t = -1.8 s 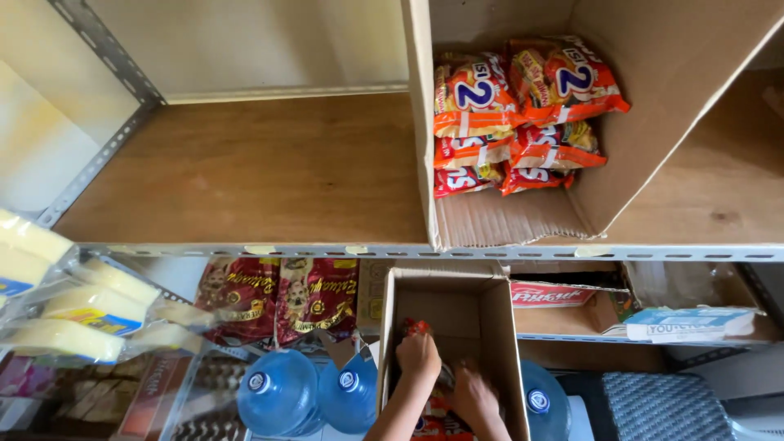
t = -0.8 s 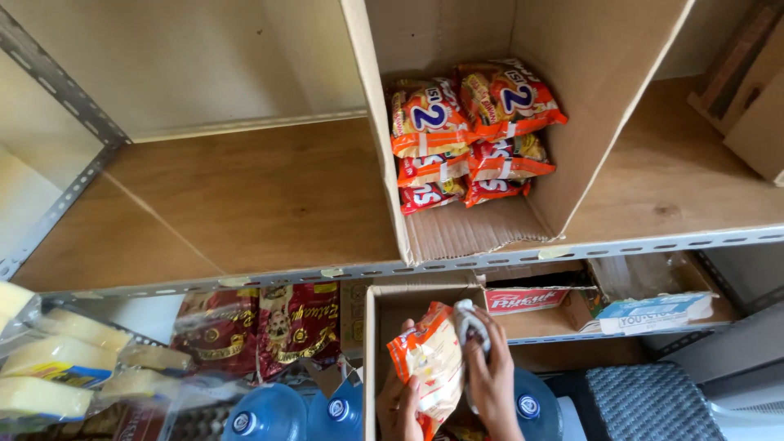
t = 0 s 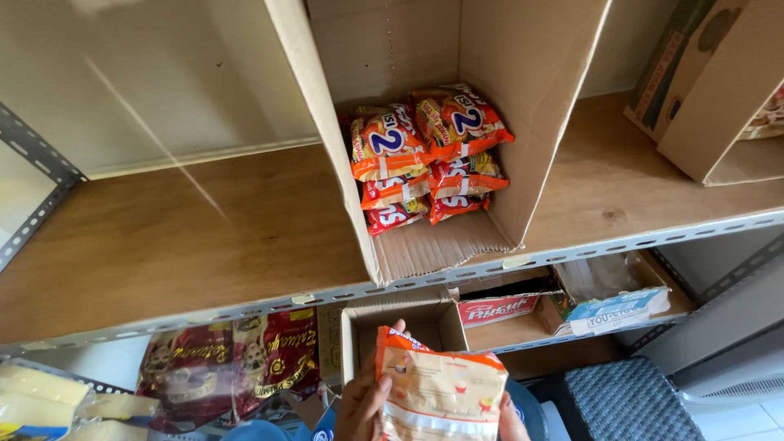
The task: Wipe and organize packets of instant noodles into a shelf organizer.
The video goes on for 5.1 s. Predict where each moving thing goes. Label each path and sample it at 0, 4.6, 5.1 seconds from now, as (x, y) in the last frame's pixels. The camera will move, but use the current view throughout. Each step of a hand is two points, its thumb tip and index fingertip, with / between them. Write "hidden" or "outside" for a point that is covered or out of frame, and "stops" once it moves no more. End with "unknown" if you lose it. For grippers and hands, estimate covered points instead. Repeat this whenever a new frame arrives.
right hand: (501, 392)/(472, 374) (451, 385)/(454, 357) (435, 399)/(437, 371)

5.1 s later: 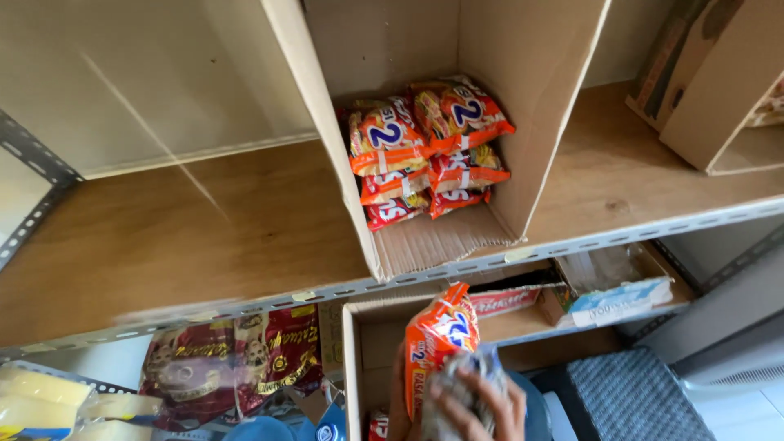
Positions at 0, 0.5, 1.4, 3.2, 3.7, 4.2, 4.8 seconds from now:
grey checked cloth: (463, 392) (449, 405) (504, 379) (498, 394) (478, 397) (452, 399) (516, 388)
orange instant noodle packet: hidden (427, 353) (434, 393) (419, 385) hidden hidden (472, 331)
right hand: (440, 412)/(441, 384) (419, 420)/(420, 404) (487, 396)/(499, 352) (497, 406)/(485, 364) (445, 407)/(459, 370) (437, 417)/(439, 387) (460, 373)/(509, 338)

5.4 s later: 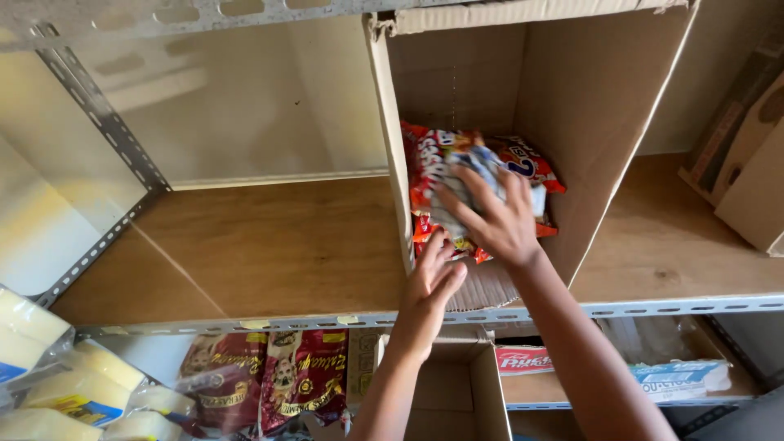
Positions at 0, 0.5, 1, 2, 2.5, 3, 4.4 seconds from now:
grey checked cloth: (480, 190) (452, 137) (538, 276) (502, 384) (507, 374) (500, 378) outside
orange instant noodle packet: (439, 165) (426, 145) (441, 137) stops
red-orange instant noodle packet: hidden hidden outside (426, 430) (465, 405) hidden (485, 387)
left hand: (463, 272)/(440, 230) (471, 339)/(457, 293) (429, 380)/(429, 351) (426, 433)/(428, 422) (445, 416)/(450, 381) unknown
right hand: (463, 212)/(451, 185) (466, 158)/(425, 148) (510, 280)/(535, 254) (486, 399)/(492, 363) (483, 397)/(483, 368) (487, 399)/(488, 371) (519, 440)/(535, 411)

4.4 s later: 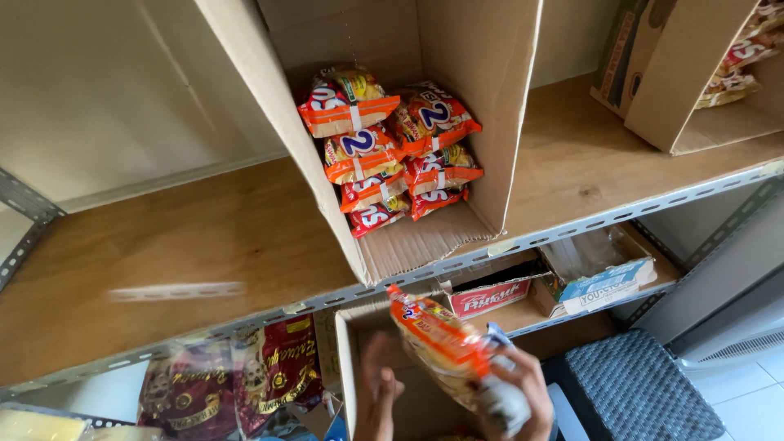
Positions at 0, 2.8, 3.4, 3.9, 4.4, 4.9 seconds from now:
grey checked cloth: (502, 394) (486, 392) (501, 334) (447, 392) (439, 400) (465, 406)
red-orange instant noodle packet: (443, 347) (429, 363) (447, 384) (406, 345) (397, 346) (399, 358)
left hand: (382, 369)/(385, 336) (403, 402)/(409, 379) outside/(427, 379) (392, 380)/(375, 356) (369, 372)/(387, 350) (359, 395)/(372, 356)
right hand: (483, 387)/(494, 357) (467, 419)/(471, 407) (484, 360)/(481, 324) (425, 417)/(415, 400) (415, 406)/(429, 387) (456, 416)/(470, 382)

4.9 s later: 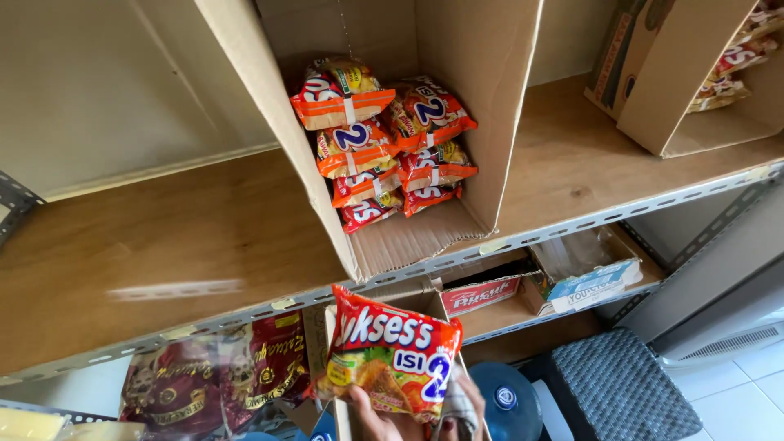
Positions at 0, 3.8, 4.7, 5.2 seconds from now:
grey checked cloth: (458, 404) (464, 386) (473, 271) (480, 189)
red-orange instant noodle packet: (392, 355) (401, 343) (485, 320) (438, 135)
left hand: (352, 393)/(365, 353) (399, 375)/(387, 331) (429, 319)/(439, 286) (416, 144)/(386, 114)
right hand: (449, 415)/(463, 380) (443, 398)/(451, 378) unknown

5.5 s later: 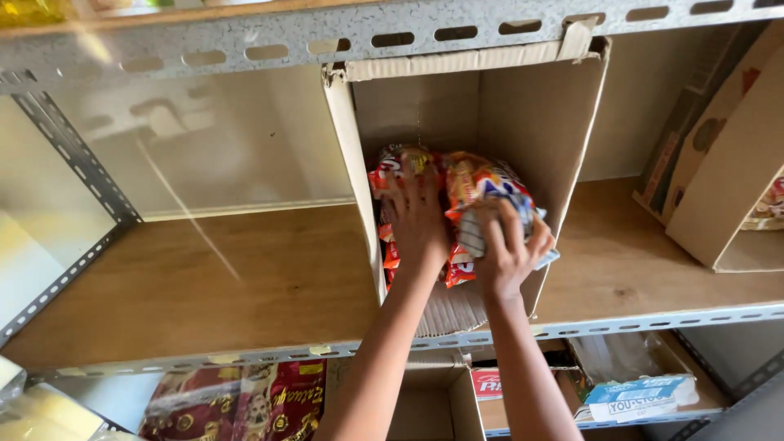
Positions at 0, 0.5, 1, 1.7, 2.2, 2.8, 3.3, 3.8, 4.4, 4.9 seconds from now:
grey checked cloth: (490, 227) (489, 196) (492, 229) outside outside (454, 406) outside (459, 438) outside outside
red-orange instant noodle packet: (483, 186) (472, 160) stops
orange instant noodle packet: hidden hidden hidden outside outside outside (402, 438) outside (419, 428) (409, 440)
left hand: (437, 216)/(428, 161) (433, 229)/(425, 176) (444, 251)/(428, 200) outside outside outside/(388, 411) (342, 439)/(357, 397) outside/(369, 418) outside/(360, 407) (331, 430)/(350, 384)
right hand: (485, 222)/(482, 208) (481, 196)/(463, 172) (480, 243)/(481, 204) outside outside/(517, 427) (450, 425)/(452, 396) outside outside/(448, 426) outside outside/(491, 440)

